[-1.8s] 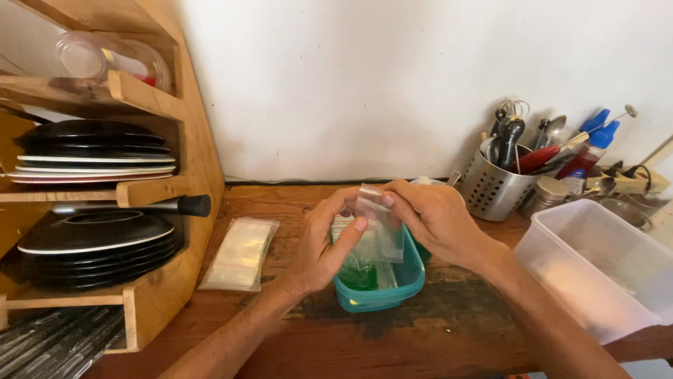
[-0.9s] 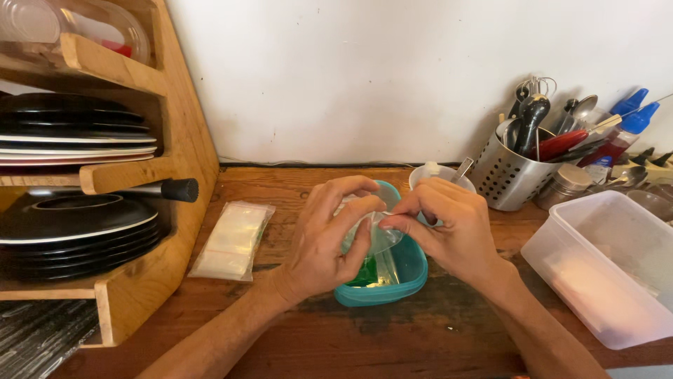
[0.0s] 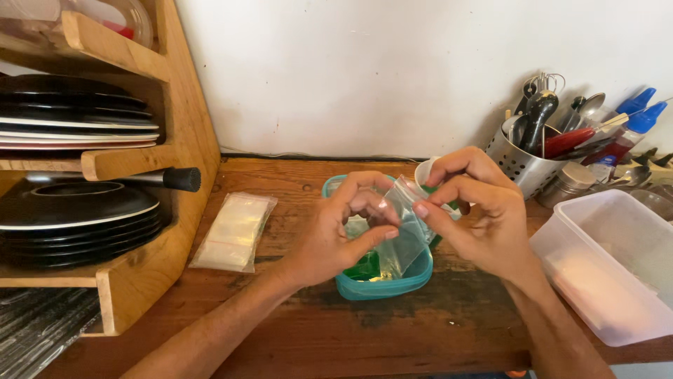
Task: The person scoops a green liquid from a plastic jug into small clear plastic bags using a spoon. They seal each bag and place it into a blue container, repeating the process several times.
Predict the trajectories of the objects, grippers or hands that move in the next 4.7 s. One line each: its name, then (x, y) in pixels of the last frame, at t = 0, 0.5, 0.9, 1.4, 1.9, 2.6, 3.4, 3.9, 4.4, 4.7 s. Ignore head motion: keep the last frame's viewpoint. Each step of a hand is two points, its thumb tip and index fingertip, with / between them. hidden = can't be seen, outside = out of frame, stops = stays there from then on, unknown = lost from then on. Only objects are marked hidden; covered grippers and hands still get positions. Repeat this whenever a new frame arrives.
small clear zip bag: (402, 226) (412, 225) (387, 217) (397, 226) (390, 229) (393, 214) (391, 211) (398, 189) (398, 193) (404, 199)
long metal spoon: (485, 170) (485, 170) (485, 170) (485, 170) (485, 170) (485, 170) (485, 170) (471, 181) (475, 164) (482, 161)
left hand: (397, 232)/(392, 182) (384, 226)/(400, 200) (421, 235)/(391, 173) (419, 244)/(411, 194) (413, 243)/(410, 197) (424, 229)/(423, 192) (421, 229)/(408, 174) (426, 207)/(414, 161) (422, 212)/(411, 168) (427, 218)/(416, 173)
right hand: (413, 202)/(427, 211) (427, 204)/(441, 218) (401, 206)/(408, 224) (420, 235)/(403, 221) (414, 236)/(399, 222) (420, 208)/(406, 208) (492, 139)/(488, 123) (451, 165)/(450, 174) (495, 128)/(477, 150) (515, 126)/(497, 144)

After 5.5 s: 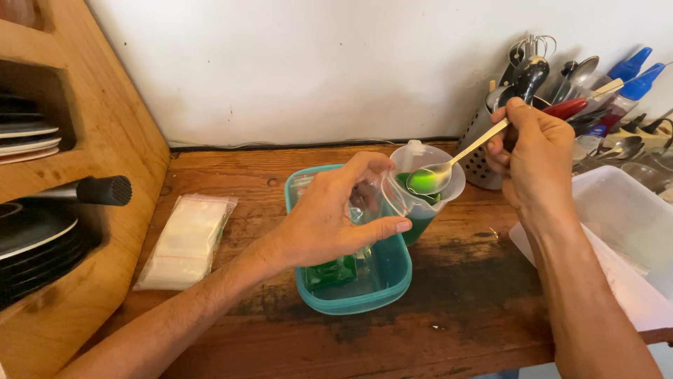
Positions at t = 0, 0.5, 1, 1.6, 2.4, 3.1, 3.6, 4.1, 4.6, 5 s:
small clear zip bag: (381, 204) (380, 206) (376, 208) (374, 208) (367, 200) (367, 201) (365, 198) (371, 205) (372, 207) (373, 211)
long metal spoon: (466, 152) (454, 155) (436, 167) (418, 176) (441, 159) (437, 160) (457, 151) (449, 159) (456, 153) (464, 152)
left hand: (406, 226)/(393, 174) (407, 229)/(392, 175) (404, 224)/(390, 175) (403, 234)/(394, 174) (399, 221)/(391, 169) (398, 219)/(388, 175) (396, 209)/(384, 181) (399, 217)/(388, 183) (398, 219)/(388, 184) (401, 225)/(388, 189)
right hand: (512, 98)/(494, 120) (507, 100)/(486, 126) (481, 114)/(463, 141) (455, 150)/(443, 168) (509, 126)/(482, 138) (499, 122)/(469, 137) (516, 96)/(489, 121) (494, 107)/(476, 135) (504, 106)/(488, 130) (518, 102)/(501, 124)

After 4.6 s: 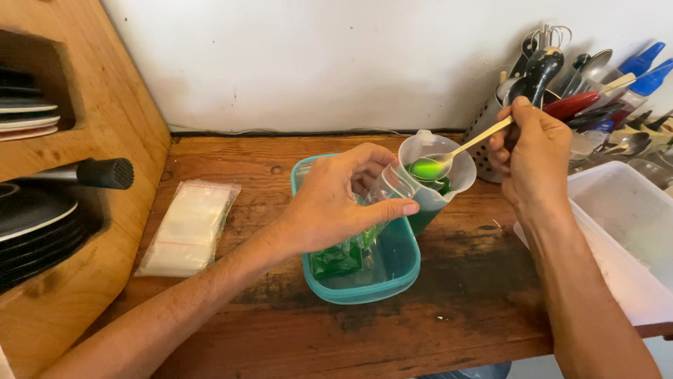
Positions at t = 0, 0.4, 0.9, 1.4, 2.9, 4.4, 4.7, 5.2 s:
small clear zip bag: (385, 196) (387, 201) (384, 207) (379, 206) (383, 199) (388, 205) (388, 209) (387, 212)
long metal spoon: (470, 143) (480, 142) (466, 152) (446, 163) (464, 146) (483, 140) (484, 146) (461, 156)
left hand: (413, 209)/(401, 173) (415, 215)/(402, 178) (417, 221)/(407, 185) (413, 216)/(405, 183) (410, 211)/(397, 176) (412, 218)/(401, 181) (414, 223)/(406, 184) (415, 220)/(408, 186)
right hand: (519, 97)/(502, 121) (534, 93)/(516, 115) (517, 99)/(498, 125) (492, 118)/(469, 144) (514, 92)/(486, 119) (536, 95)/(512, 118) (537, 93)/(514, 118) (509, 105)/(487, 131)

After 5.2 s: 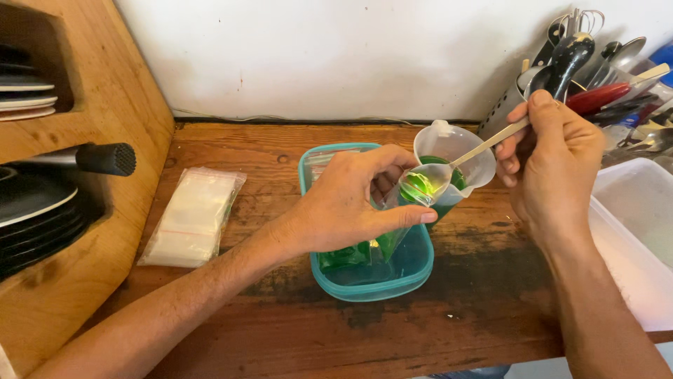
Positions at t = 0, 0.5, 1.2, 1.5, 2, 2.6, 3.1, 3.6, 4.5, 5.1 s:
long metal spoon: (481, 148) (472, 160) (515, 104) (491, 130) (487, 137) (482, 136) (506, 128) (491, 145) (537, 120) (480, 146)
right hand: (537, 94)/(512, 122) (530, 113)/(498, 138) (614, 29)/(558, 64) (556, 72)/(523, 103) (540, 80)/(514, 111) (530, 80)/(501, 117) (557, 76)/(532, 105) (558, 84)/(521, 124) (654, 75)/(590, 102) (517, 92)/(494, 128)

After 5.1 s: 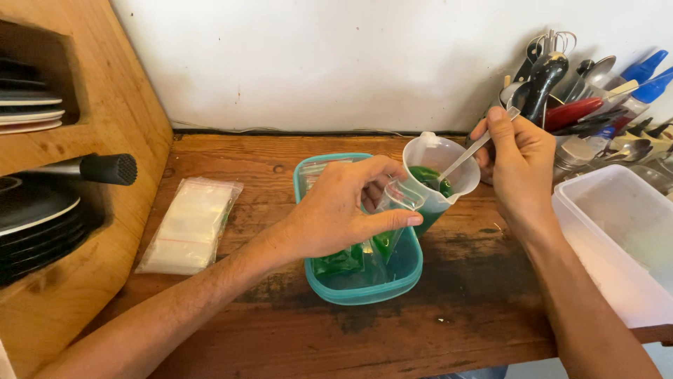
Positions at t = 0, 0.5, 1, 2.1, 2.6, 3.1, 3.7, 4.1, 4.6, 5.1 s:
long metal spoon: (464, 157) (478, 147) (485, 145) (467, 160) (466, 180) (512, 135) (468, 159) (473, 153) (474, 153) (490, 149)
right hand: (495, 107)/(476, 140) (523, 104)/(503, 128) (531, 102)/(510, 126) (520, 107)/(492, 138) (517, 161)/(486, 167) (606, 99)/(555, 118) (503, 112)/(481, 142) (518, 111)/(499, 136) (518, 111)/(499, 134) (538, 105)/(519, 130)

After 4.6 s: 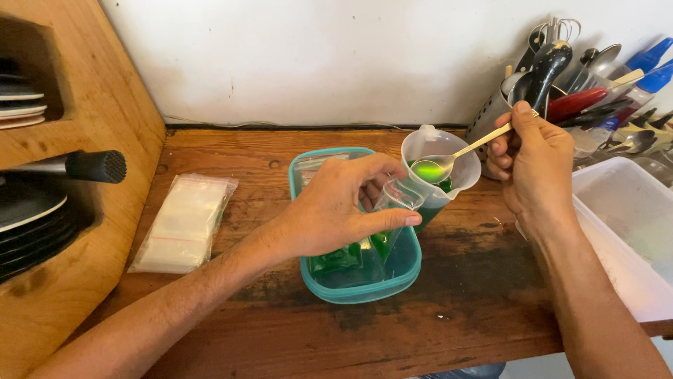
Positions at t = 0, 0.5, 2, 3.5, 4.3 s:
long metal spoon: (474, 145) (491, 141) (466, 181) (474, 146) (490, 142)
right hand: (519, 101)/(500, 126) (541, 95)/(521, 122) (516, 163)/(483, 166) (522, 103)/(502, 125) (542, 98)/(520, 123)

